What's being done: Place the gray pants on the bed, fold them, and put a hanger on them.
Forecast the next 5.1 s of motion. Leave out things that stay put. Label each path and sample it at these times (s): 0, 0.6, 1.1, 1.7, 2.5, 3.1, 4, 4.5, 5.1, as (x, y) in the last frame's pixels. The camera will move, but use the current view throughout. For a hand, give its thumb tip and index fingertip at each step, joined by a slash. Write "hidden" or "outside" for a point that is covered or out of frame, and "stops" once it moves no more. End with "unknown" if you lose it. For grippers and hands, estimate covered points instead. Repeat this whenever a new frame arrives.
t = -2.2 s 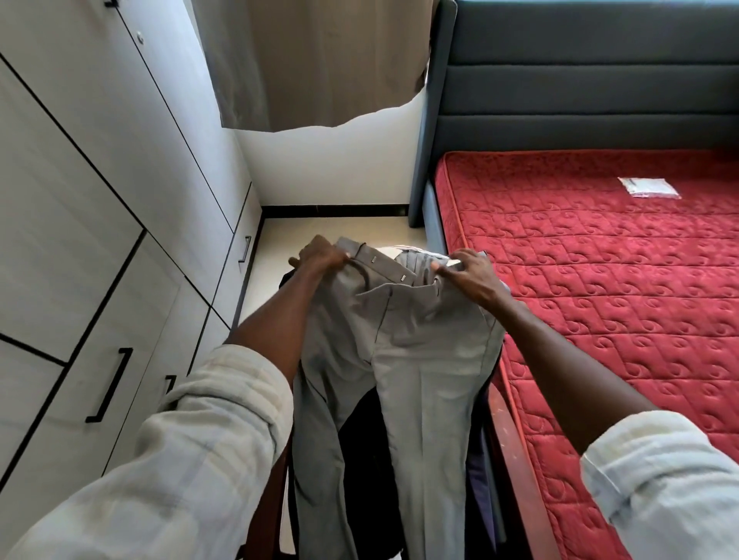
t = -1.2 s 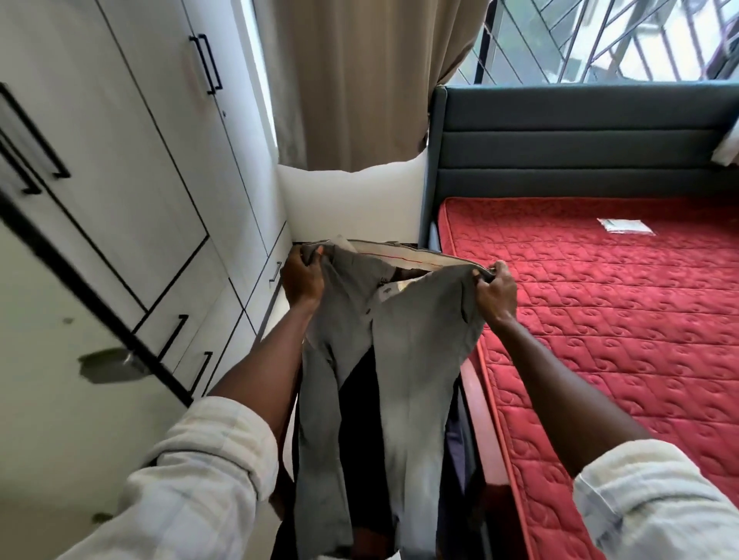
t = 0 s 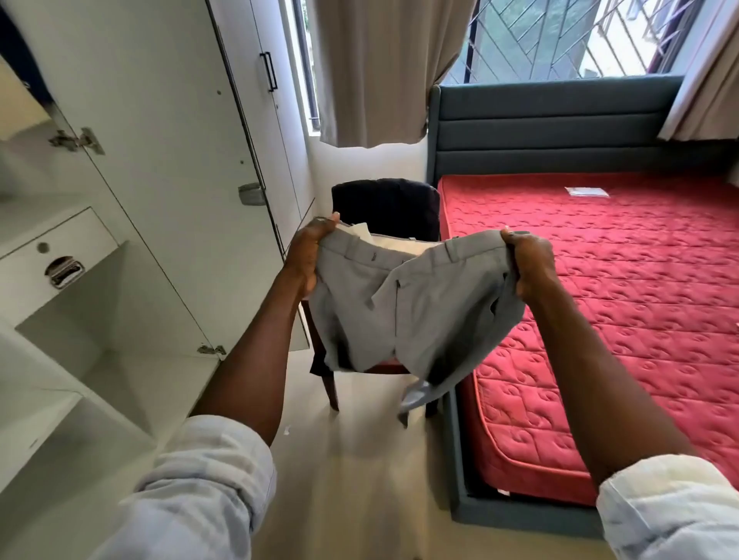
gray pants: (413, 306) (608, 444) outside outside (656, 398) (652, 390) (654, 391) (650, 387) (658, 385)
left hand: (339, 221)/(346, 226) (520, 268)/(519, 300) outside/(708, 334) (691, 323)/(697, 324) (606, 358)/(604, 357) (625, 349)/(623, 348) (632, 351)/(637, 351) stops
right hand: (499, 233)/(499, 241) outside outside outside (666, 374)/(657, 370) (653, 361)/(649, 358) (638, 356)/(635, 355) (639, 349)/(638, 351) (649, 351)/(648, 350)

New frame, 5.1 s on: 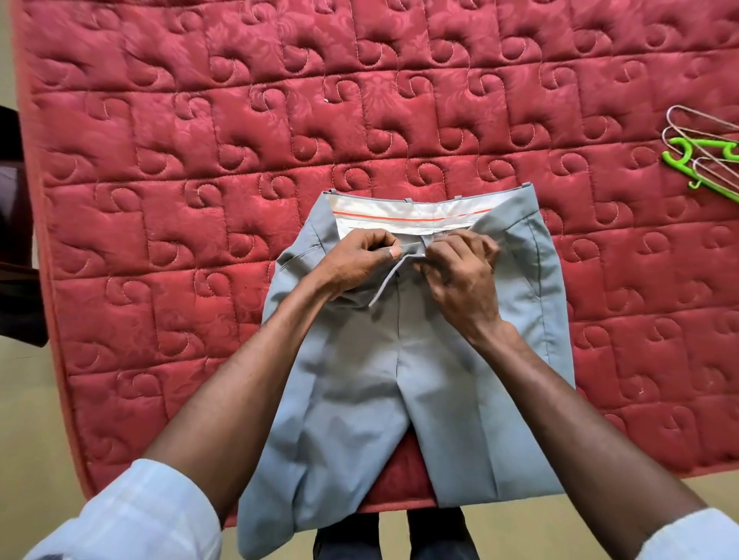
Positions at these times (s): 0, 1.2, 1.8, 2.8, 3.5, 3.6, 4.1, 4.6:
gray pants: (406, 352) (396, 354) (395, 361) (385, 364) (390, 364) (394, 363) (402, 355) (395, 349)
left hand: (400, 251)/(399, 258) (349, 250)/(358, 249) (364, 255)/(364, 257) (377, 264)/(383, 263) (376, 263)/(382, 259) (368, 258)/(377, 256) (323, 220)/(310, 219) (313, 224)/(297, 203)
right hand: (425, 257)/(427, 252) (375, 251)/(371, 243) (385, 264)/(382, 259) (382, 289)/(384, 283) (399, 277)/(393, 274) (403, 279)/(400, 255) (397, 226)/(402, 223) (488, 217)/(510, 197)

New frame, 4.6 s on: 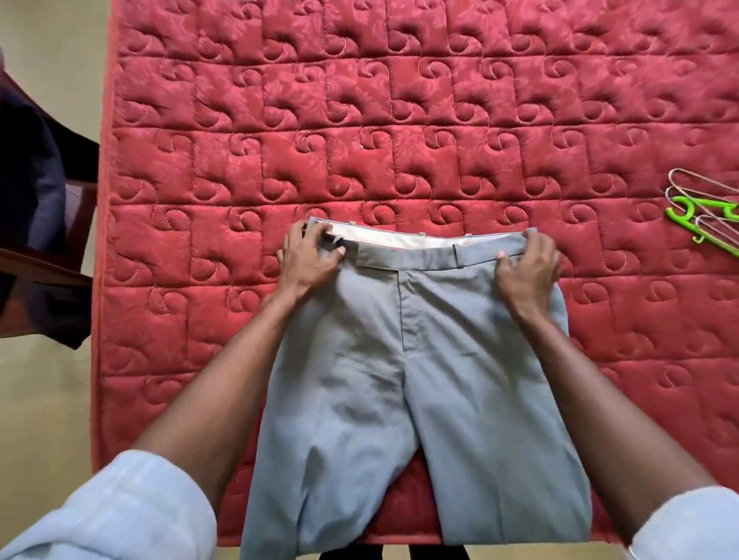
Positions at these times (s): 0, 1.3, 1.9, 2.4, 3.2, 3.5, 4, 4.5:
gray pants: (410, 375) (519, 544) hidden hidden hidden hidden hidden hidden
left hand: (341, 252)/(328, 232) (389, 416)/(368, 450) unknown
right hand: (503, 256)/(524, 240) (693, 400)/(702, 419) unknown

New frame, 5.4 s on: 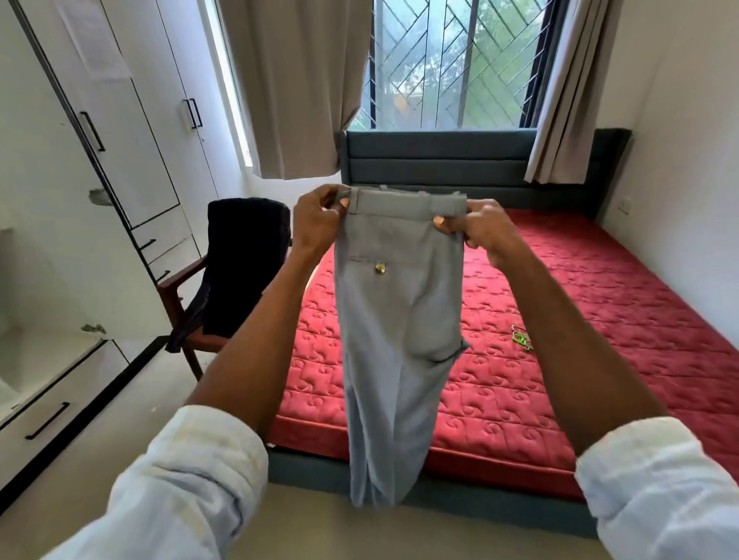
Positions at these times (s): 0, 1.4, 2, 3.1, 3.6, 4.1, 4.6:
gray pants: (398, 335) (562, 250) (540, 240) (399, 357) (411, 375) stops
left hand: (347, 200)/(351, 194) (566, 93)/(556, 93) (471, 213)/(466, 204) (309, 382)/(308, 380) (363, 355)/(367, 348) (359, 344)/(363, 340) (357, 346)/(353, 341)
right hand: (435, 224)/(438, 217) (654, 102)/(648, 92) (499, 182)/(494, 181) (338, 357)/(332, 347) (399, 349)/(398, 350) (398, 343)/(401, 341) (400, 334)/(401, 333)

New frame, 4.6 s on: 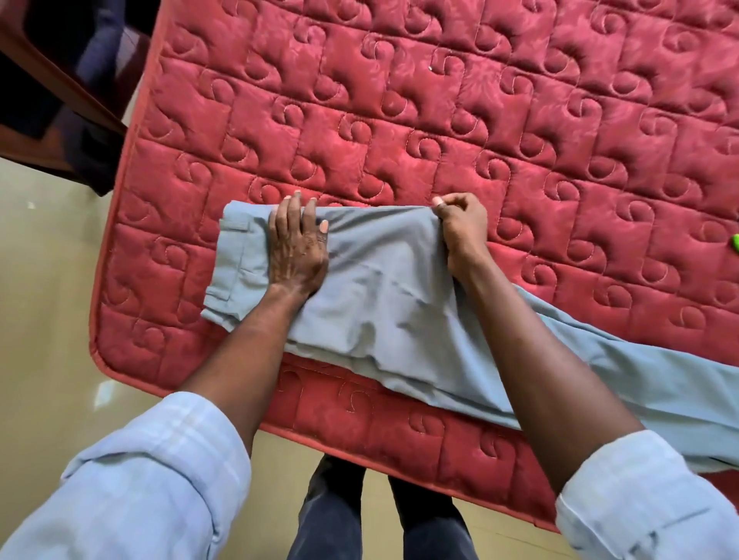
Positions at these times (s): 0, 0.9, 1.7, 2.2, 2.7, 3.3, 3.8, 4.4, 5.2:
gray pants: (433, 318) (428, 316) (396, 322) (425, 332) (480, 357) (541, 405) (540, 403) (513, 383) (501, 370)
left hand: (317, 222)/(307, 200) (238, 246)/(219, 271) (344, 305)/(335, 267) (484, 371)/(507, 317) (636, 413)/(634, 401) (738, 409)/(732, 400) outside outside (654, 381)/(652, 366)
right hand: (433, 203)/(437, 201) (353, 294)/(357, 291) (383, 326)/(403, 296) (563, 398)/(580, 373) outside outside outside outside outside

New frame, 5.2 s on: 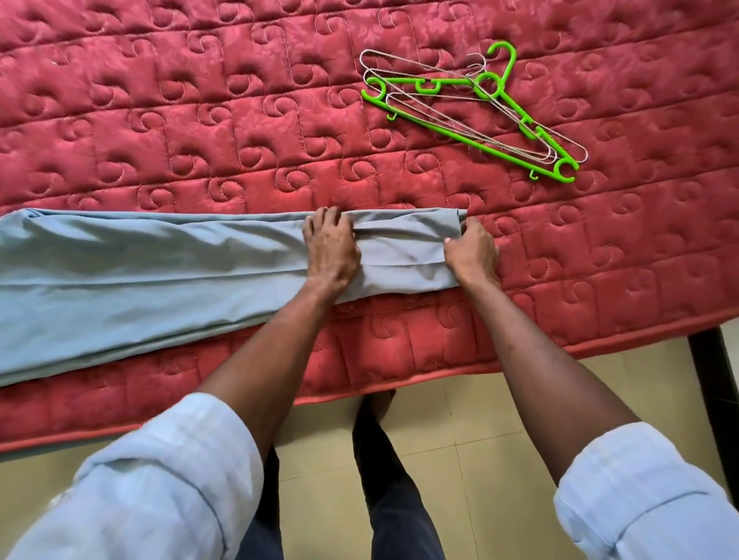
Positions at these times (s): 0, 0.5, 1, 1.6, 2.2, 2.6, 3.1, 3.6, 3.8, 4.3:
gray pants: (191, 279) (198, 277) (197, 275) (190, 278) (169, 283) outside (45, 292) (5, 300) (6, 301) (27, 302)
left hand: (348, 232)/(350, 222) (358, 222)/(358, 219) (367, 226)/(350, 200) (402, 281)/(390, 251) (357, 216)/(364, 228) (19, 238)/(69, 265) (79, 293)/(81, 277) outside outside outside
right hand: (457, 236)/(464, 226) (453, 219)/(446, 192) (456, 194)/(464, 197) (446, 227)/(475, 226) (417, 217)/(429, 203) outside (112, 310)/(123, 298) outside outside (39, 314)/(66, 275)

